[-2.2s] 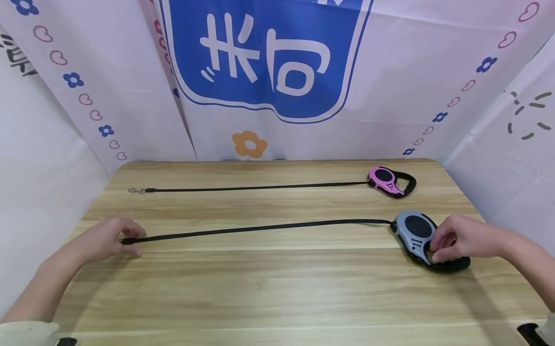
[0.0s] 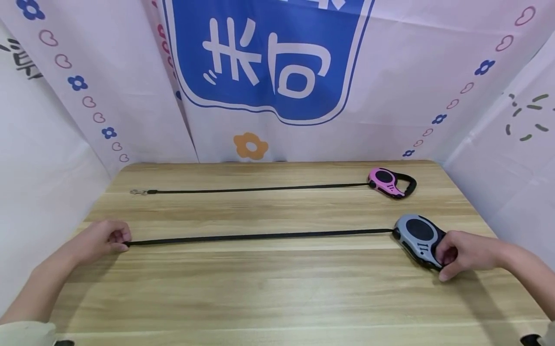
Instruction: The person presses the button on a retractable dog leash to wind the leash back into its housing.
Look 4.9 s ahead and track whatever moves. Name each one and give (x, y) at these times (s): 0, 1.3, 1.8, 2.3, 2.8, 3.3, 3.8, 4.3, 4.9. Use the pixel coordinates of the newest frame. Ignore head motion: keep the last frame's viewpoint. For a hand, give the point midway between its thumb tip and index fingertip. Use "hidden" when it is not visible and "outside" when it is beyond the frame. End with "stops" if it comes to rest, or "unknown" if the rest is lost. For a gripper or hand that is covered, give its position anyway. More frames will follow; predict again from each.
gray retractable dog leash: (423, 239) (424, 222) (424, 208) (429, 201) (432, 205) (430, 205) (436, 205) (438, 204) (440, 207)
left hand: (122, 247) (120, 234) (119, 228) (118, 227) (114, 224) (108, 222) (107, 224) (106, 226) (101, 219)
right hand: (433, 272) (441, 239) (439, 218) (446, 209) (452, 204) (449, 193) (456, 191) (457, 190) (456, 196)

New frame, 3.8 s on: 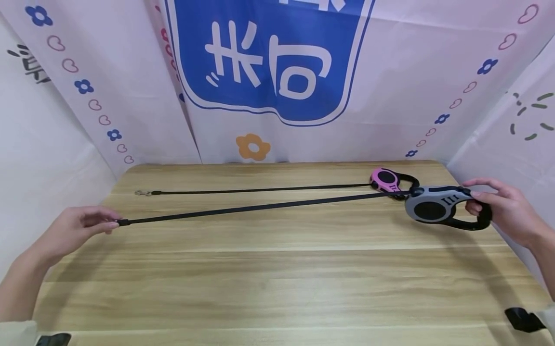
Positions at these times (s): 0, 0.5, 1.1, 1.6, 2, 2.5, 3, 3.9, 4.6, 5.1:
left hand: (112, 224) (111, 226) (106, 219) (99, 209) (100, 210) (102, 211) (99, 211) (100, 212) stops
right hand: (458, 191) (459, 190) (459, 197) (451, 196) (453, 197) (452, 195) (450, 193) (448, 192) stops

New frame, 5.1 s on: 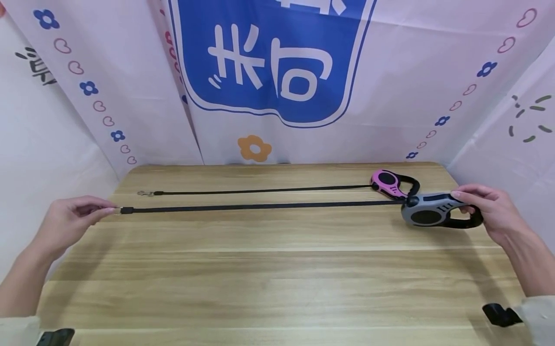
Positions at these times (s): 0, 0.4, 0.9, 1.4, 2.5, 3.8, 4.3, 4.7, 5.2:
left hand: (108, 210) (111, 214) (112, 211) (113, 209) (113, 210) (117, 209) (123, 209) (124, 210) (129, 209)

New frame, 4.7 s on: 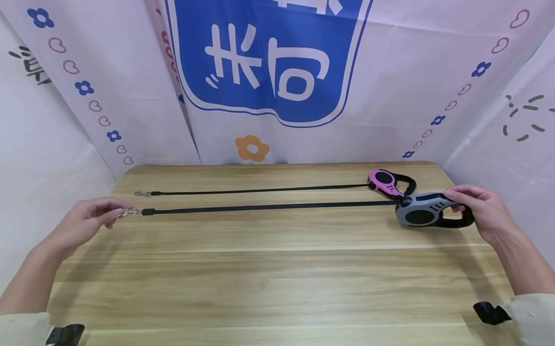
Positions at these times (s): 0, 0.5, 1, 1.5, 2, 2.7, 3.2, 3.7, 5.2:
gray retractable dog leash: (427, 210) (424, 209) (422, 209) (422, 209) (419, 210) (418, 210) (416, 210) (414, 210) (410, 212)
left hand: (121, 211) (126, 209) (128, 209) (129, 209) (131, 208) (136, 205) (137, 204) (139, 207) (142, 205)
right hand: (437, 192) (435, 192) (434, 192) (432, 192) (428, 193) (426, 193) (425, 193) (422, 193) (418, 196)

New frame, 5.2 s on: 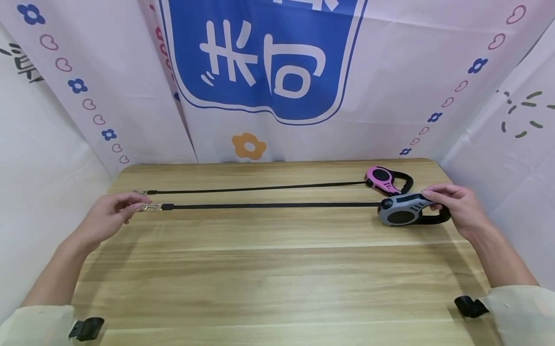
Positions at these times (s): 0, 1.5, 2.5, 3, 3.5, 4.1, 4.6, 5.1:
gray retractable dog leash: (407, 210) (400, 209) (395, 209) (396, 207) (395, 207) (391, 208) stops
left hand: (138, 204) (147, 205) (151, 204) (153, 204) (153, 205) (155, 205) (161, 204) (166, 204)
right hand: (415, 193) (408, 191) (403, 192) (406, 190) (404, 189) (400, 190) stops

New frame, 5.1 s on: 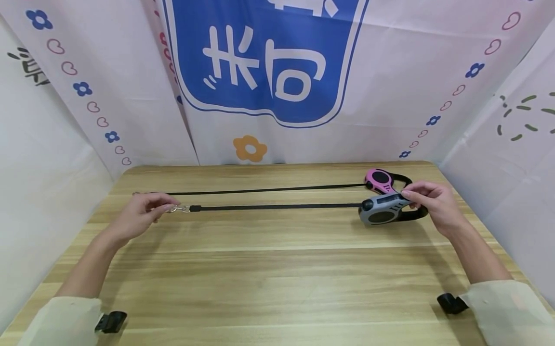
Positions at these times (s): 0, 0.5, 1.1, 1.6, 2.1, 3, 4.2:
gray retractable dog leash: (387, 209) (385, 208) (382, 209) (380, 209) (374, 206) (363, 203) (361, 203)
left hand: (168, 205) (169, 205) (169, 205) (173, 206) (174, 207) (174, 208) (190, 201)
right hand: (396, 193) (396, 192) (392, 193) (389, 193) (383, 191) (373, 188) (369, 190)

